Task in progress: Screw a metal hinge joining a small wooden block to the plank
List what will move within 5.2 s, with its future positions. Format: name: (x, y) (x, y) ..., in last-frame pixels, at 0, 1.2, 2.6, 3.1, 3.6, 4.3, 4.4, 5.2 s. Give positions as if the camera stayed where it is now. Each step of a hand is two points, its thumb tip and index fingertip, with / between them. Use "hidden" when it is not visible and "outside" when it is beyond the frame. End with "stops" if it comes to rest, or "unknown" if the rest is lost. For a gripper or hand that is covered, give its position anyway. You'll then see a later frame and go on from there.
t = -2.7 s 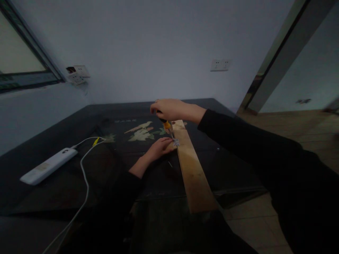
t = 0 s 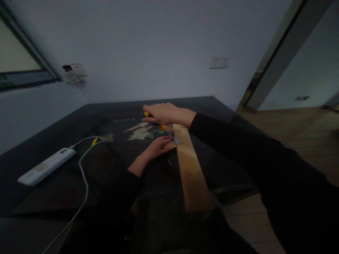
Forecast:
yellow and black screwdriver: (162, 127) (193, 123) (197, 130) (197, 130) (197, 130) stops
small metal screw: (170, 163) (170, 163) (170, 163) (170, 163) (170, 163) hidden hidden (171, 138)
left hand: (172, 149)/(174, 139) (172, 149)/(173, 138) (167, 151)/(167, 139) (166, 150)/(167, 140) (167, 149)/(168, 146) (173, 158)/(173, 156) (171, 151)/(173, 148) (172, 141)/(171, 139)
right hand: (144, 122)/(146, 115) (207, 112)/(207, 114) (210, 121)/(210, 125) (210, 121)/(210, 125) (210, 121)/(210, 125) (211, 120)/(211, 125) stops

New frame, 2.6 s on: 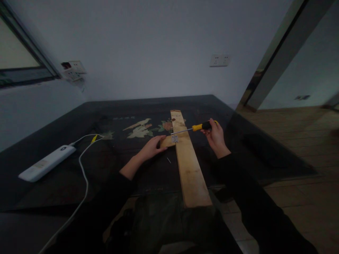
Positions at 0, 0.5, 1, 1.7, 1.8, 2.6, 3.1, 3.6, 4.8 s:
yellow and black screwdriver: (197, 128) (197, 128) (197, 127) (197, 127) (197, 127) (199, 126) (199, 126) (197, 127) (167, 121)
small metal screw: (169, 160) (169, 160) (169, 160) hidden hidden (171, 135) (173, 138) stops
left hand: (167, 148)/(167, 137) (166, 148)/(166, 137) (166, 147)/(167, 143) (172, 155)/(173, 153) (171, 149)/(173, 145) (171, 138)/(171, 137) (174, 140)/(173, 139) stops
right hand: (210, 118)/(209, 122) (210, 118)/(209, 122) (210, 118)/(210, 123) (211, 118)/(210, 122) (211, 117)/(210, 122) (214, 117)/(213, 122) (214, 116)/(213, 121) (213, 117)/(212, 118) (157, 113)/(157, 107)

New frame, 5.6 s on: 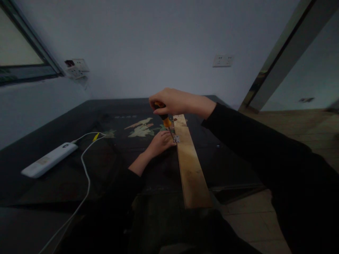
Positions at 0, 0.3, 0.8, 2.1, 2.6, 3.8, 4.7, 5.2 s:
right hand: (156, 113)/(154, 112) (156, 113)/(154, 111) (151, 113)/(151, 109) (146, 110)/(148, 107) (145, 114)/(145, 110) (146, 111)/(151, 107) (157, 113)/(155, 110) (151, 118)/(151, 111)

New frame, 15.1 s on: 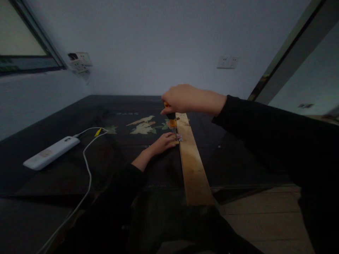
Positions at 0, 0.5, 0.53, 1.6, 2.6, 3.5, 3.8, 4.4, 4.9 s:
yellow and black screwdriver: (172, 122) (172, 122) (172, 122) (170, 126) (170, 124) (167, 126) (167, 127) (190, 109) (229, 135)
right hand: (163, 114)/(166, 107) (160, 111)/(159, 107) (159, 110)/(159, 107) (155, 122)/(153, 116) (154, 117)/(153, 111) (145, 120)/(152, 111) (151, 115)/(152, 113) (194, 93)/(196, 97) (234, 139)/(230, 134)

